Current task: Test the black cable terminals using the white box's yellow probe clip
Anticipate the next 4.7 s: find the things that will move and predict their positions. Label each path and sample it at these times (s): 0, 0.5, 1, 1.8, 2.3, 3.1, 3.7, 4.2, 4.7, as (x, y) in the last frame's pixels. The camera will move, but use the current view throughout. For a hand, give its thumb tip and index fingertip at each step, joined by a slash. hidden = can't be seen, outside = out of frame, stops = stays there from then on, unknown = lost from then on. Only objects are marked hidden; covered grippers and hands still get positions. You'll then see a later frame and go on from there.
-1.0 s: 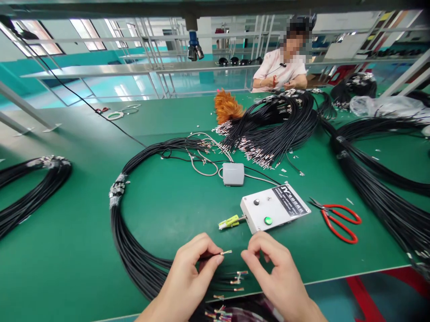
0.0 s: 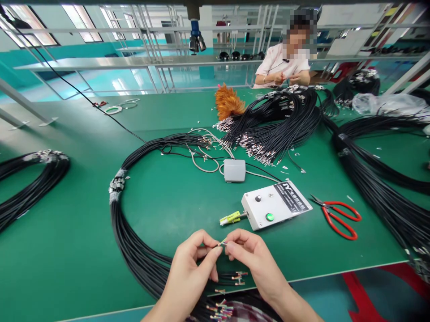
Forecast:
single black cable: (204, 251) (201, 248) (205, 247) (210, 240) (204, 232) (208, 225) (208, 225) (206, 228) (182, 225)
left hand: (227, 245)/(217, 254) (222, 239)/(214, 249) (226, 240)/(223, 236) (219, 236)/(221, 246) (215, 225)/(215, 233) (218, 219)/(218, 227) (218, 220)/(217, 227) (215, 221)/(213, 228) (173, 181)/(172, 186)
right hand: (224, 244)/(225, 247) (218, 242)/(218, 246) (216, 241)/(218, 248) (225, 246)/(226, 237) (234, 219)/(231, 216) (236, 216)/(236, 220) (242, 221)/(240, 213) (274, 233)/(271, 234) (266, 260)/(257, 257)

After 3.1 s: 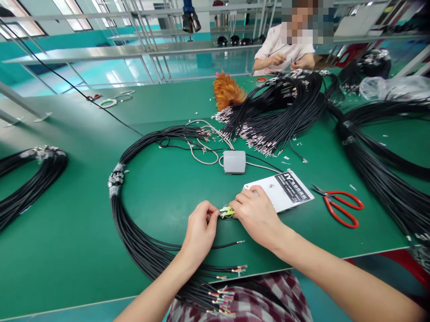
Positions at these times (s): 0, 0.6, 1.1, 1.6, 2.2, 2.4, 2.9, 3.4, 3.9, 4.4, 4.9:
single black cable: (207, 216) (208, 216) (205, 219) (181, 217) (182, 212) stops
single black cable: hidden hidden hidden (206, 260) (216, 251) (224, 240) (220, 245) (216, 241) (216, 242) (215, 239) (213, 239)
left hand: (218, 210)/(218, 218) (218, 211)/(217, 218) (215, 213)/(213, 219) (171, 173)/(170, 178) (212, 239)/(216, 248) (220, 241)/(226, 247) (232, 243)/(232, 254) (231, 238)/(227, 238) (230, 226)/(223, 232) (232, 230)/(229, 231) (223, 227)/(218, 235)
right hand: (236, 207)/(236, 211) (242, 212)/(239, 204) (274, 223)/(271, 224) (266, 249)/(257, 246) (261, 240)/(252, 236) (262, 240)/(253, 233) (233, 241)/(233, 237) (228, 234)/(227, 237) (231, 233)/(230, 240) (230, 234)/(228, 242) (233, 233)/(228, 238)

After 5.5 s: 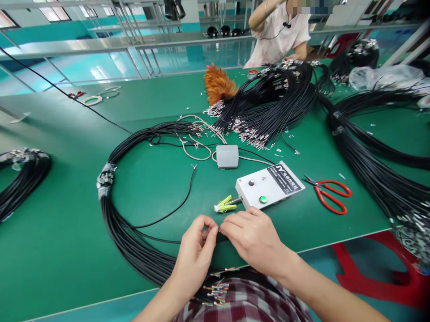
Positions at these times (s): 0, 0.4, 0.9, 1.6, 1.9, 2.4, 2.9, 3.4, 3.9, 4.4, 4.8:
single black cable: (207, 233) (207, 231) (198, 223) (201, 213) (202, 211) (202, 212) (199, 227) (213, 239) (215, 243) (203, 239) (205, 240)
left hand: (220, 227)/(217, 234) (219, 225)/(215, 232) (212, 210)/(206, 219) (213, 205)/(210, 211) (213, 205)/(209, 212) (213, 206)/(210, 212) (209, 216)/(205, 213) (219, 237)/(220, 243) (217, 242)/(218, 253) (214, 234)/(209, 245) (216, 237)/(210, 246)
right hand: (224, 228)/(223, 234) (224, 228)/(224, 231) (227, 206)/(226, 201) (227, 203)/(230, 207) (227, 207)/(227, 202) (268, 210)/(265, 211) (254, 228)/(249, 220) (224, 223)/(229, 235) (230, 223)/(230, 234) (326, 199)/(322, 197) (333, 204)/(332, 201)

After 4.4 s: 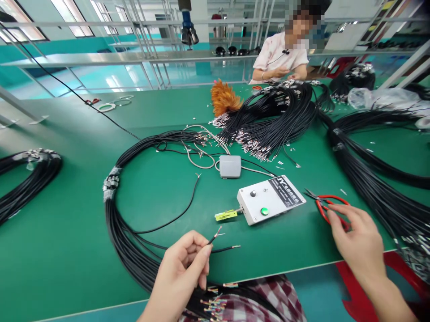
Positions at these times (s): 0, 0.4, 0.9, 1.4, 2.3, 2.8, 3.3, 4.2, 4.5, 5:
red-handled scissors: (329, 207) (330, 214) (340, 226) (317, 234) (233, 259) (255, 259) (340, 213) (335, 206) stops
single black cable: (205, 248) (207, 249) (208, 248) (204, 250) (201, 253) (200, 251) (171, 203) stops
single black cable: (218, 250) (218, 250) (218, 250) (218, 250) (218, 250) (218, 250) (218, 250) (218, 249) (212, 246) (211, 245)
left hand: (216, 243)/(209, 255) (217, 246)/(211, 255) (219, 251)/(210, 259) (212, 249)/(204, 257) (210, 252)/(202, 263) (207, 250)/(200, 262) (166, 168)/(163, 173) (227, 248)/(232, 257) (224, 243)/(228, 252) (222, 243)/(224, 254)
right hand: (329, 214)/(324, 213) (336, 220)/(335, 217) (345, 229)/(338, 228) unknown

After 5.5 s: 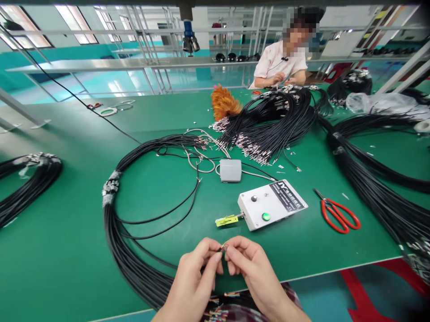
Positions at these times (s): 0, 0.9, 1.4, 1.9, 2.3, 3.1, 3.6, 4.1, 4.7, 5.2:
single black cable: (212, 255) (210, 254) (209, 246) (209, 248) (216, 245) (212, 249) (198, 234) (201, 228) stops
left hand: (221, 251)/(227, 257) (220, 246)/(219, 236) (215, 242)/(214, 233) (214, 244)/(217, 234) (228, 240)/(228, 242) (216, 244)/(221, 251) (209, 228)/(210, 237) (211, 223)/(210, 230) (214, 221)/(213, 228) (214, 221)/(213, 229)
right hand: (225, 247)/(225, 252) (219, 245)/(220, 247) (217, 240)/(213, 241) (216, 240)/(215, 245) (219, 242)/(218, 249) (225, 247)/(221, 243) (232, 222)/(227, 218) (233, 218)/(232, 220) (232, 218)/(233, 221) (267, 220)/(259, 214)

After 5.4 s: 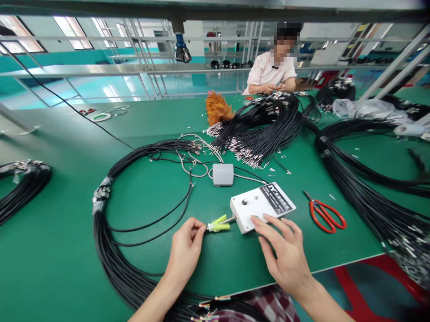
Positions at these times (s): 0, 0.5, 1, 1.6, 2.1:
single black cable: (196, 233) (189, 241) (194, 258) (167, 199) (174, 211)
left hand: (206, 227)/(205, 234) (201, 235)/(197, 232) (209, 255)/(205, 254) (176, 202)/(178, 207) (171, 216)/(170, 218)
right hand: (267, 235)/(256, 229) (258, 248)/(250, 243) (209, 246)/(207, 253) (241, 254)/(239, 257) unknown

